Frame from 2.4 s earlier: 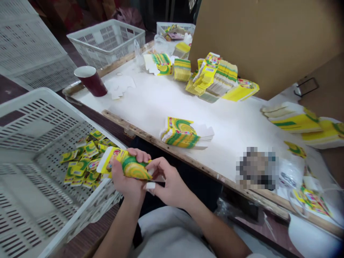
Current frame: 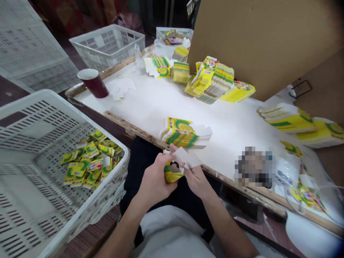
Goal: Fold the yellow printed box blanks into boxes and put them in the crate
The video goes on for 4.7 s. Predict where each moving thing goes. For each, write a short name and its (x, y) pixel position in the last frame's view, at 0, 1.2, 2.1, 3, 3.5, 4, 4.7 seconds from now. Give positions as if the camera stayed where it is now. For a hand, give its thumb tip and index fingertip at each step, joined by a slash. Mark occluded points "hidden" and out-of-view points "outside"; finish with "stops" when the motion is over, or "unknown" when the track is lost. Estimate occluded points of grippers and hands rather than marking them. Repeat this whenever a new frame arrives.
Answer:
yellow printed box blank: (174, 169) (171, 166) (171, 150) hidden hidden hidden hidden
yellow printed box blank: (181, 124) (181, 124) (181, 124) (182, 129) (138, 160) (151, 156) (168, 157)
left hand: (175, 178)/(174, 158) (170, 176)/(174, 154) (164, 165)/(151, 139) (149, 153)/(139, 140) (129, 154)/(144, 153) (147, 160)/(150, 148) (144, 154)/(138, 139)
right hand: (181, 165)/(172, 145) (174, 176)/(167, 169) (178, 158)/(178, 139) (191, 141)/(191, 133) (156, 188)/(153, 172) (159, 172)/(162, 160) (186, 158)/(178, 159)

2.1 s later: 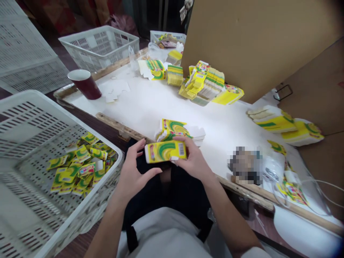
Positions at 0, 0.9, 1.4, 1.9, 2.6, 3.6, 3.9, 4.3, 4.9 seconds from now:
yellow printed box blank: (175, 127) (176, 130) (132, 163) (145, 158) (162, 158) (165, 158) (168, 162) (171, 172) (162, 163)
left hand: (158, 167)/(144, 141) (143, 155)/(132, 142) (122, 157)/(138, 155) (140, 162)/(144, 150) (138, 156)/(131, 141) (171, 170)/(164, 151) (175, 174)/(167, 149) (177, 181)/(176, 155) (168, 175)/(163, 153)
right hand: (172, 160)/(172, 141) (185, 142)/(185, 134) (150, 190)/(147, 174) (153, 174)/(156, 162) (180, 159)/(172, 160) (170, 163)/(167, 147) (179, 159)/(200, 136) (172, 163)/(170, 145) (165, 172)/(159, 156)

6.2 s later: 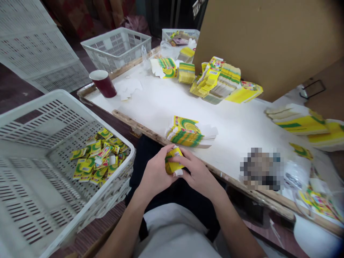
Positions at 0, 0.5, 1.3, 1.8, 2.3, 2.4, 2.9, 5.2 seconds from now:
yellow printed box blank: (174, 162) (175, 162) (172, 158) (130, 143) hidden hidden hidden hidden
yellow printed box blank: (187, 123) (187, 123) (187, 123) (188, 124) (189, 125) (178, 134) (152, 157) (172, 157)
left hand: (177, 171)/(175, 146) (177, 172)/(177, 147) (171, 167)/(169, 148) (134, 150)/(126, 138) (164, 156)/(152, 137) (171, 164)/(163, 138) (141, 153)/(156, 148) (166, 158)/(164, 147)
right hand: (179, 169)/(168, 162) (178, 172)/(171, 169) (170, 168)/(177, 140) (195, 133)/(192, 126) (191, 139)/(200, 128) (181, 152)/(189, 139) (157, 181)/(163, 163) (180, 159)/(172, 150)

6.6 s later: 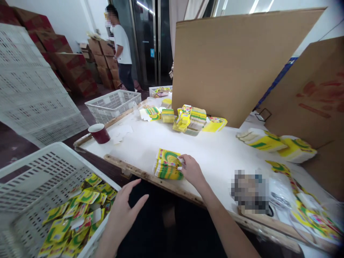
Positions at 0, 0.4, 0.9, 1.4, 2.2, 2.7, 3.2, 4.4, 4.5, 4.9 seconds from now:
yellow printed box blank: (171, 158) (145, 188) (143, 187) (157, 191) (171, 197) (177, 211) (169, 202) (165, 196) (167, 197) (162, 191)
left hand: (146, 193)/(140, 181) (144, 181)/(152, 173) (138, 182)/(149, 175) unknown
right hand: (185, 168)/(179, 160) (162, 199)/(164, 189) (150, 209)/(157, 194) (160, 204)/(160, 197) (179, 188)/(179, 173) (182, 191)/(165, 184) (174, 202)/(168, 183) (174, 205)/(164, 196) (176, 206)/(165, 200) (170, 199)/(169, 175)

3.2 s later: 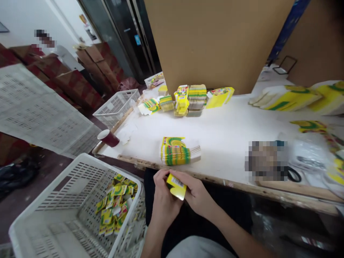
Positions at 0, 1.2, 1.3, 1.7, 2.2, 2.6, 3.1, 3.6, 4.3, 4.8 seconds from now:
yellow printed box blank: (176, 186) (173, 182) (174, 182) (169, 177) hidden hidden hidden hidden hidden hidden
yellow printed box blank: (175, 141) (175, 141) (175, 141) (175, 141) (174, 143) (150, 181) (147, 184) (158, 178) (177, 186) (175, 189)
left hand: (178, 190)/(169, 173) (171, 189)/(170, 170) (171, 189)/(170, 171) (167, 184)/(162, 169) (144, 184)/(133, 176) (148, 180)/(153, 168) (135, 184)/(151, 174) (150, 177)/(149, 176) (182, 194)/(173, 171) (181, 197)/(172, 174)
right hand: (180, 186)/(171, 170) (181, 188)/(170, 182) (183, 189)/(172, 185) (177, 184)/(171, 163) (186, 148)/(180, 143) (164, 191)/(163, 174) (162, 204)/(157, 192) (177, 183)/(170, 180) (178, 177)/(178, 157) (180, 189)/(171, 168)

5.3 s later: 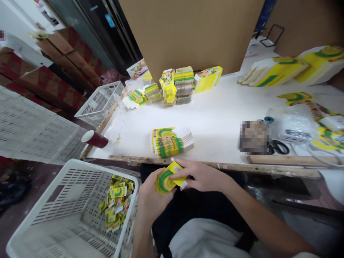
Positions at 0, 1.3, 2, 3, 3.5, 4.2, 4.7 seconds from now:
yellow printed box blank: (165, 133) (160, 137) (149, 179) (170, 179) (167, 177) (144, 178) hidden
left hand: (172, 186)/(165, 170) (156, 180)/(149, 169) (143, 181)/(144, 178) (177, 186)/(165, 165) (169, 184)/(158, 169) (148, 183)/(137, 173) (152, 180)/(144, 171)
right hand: (181, 182)/(169, 179) (175, 144)/(168, 136) (164, 183)/(158, 178) (168, 175)/(159, 166) (173, 177)/(163, 160) (162, 174)/(157, 149) (178, 140)/(170, 132)

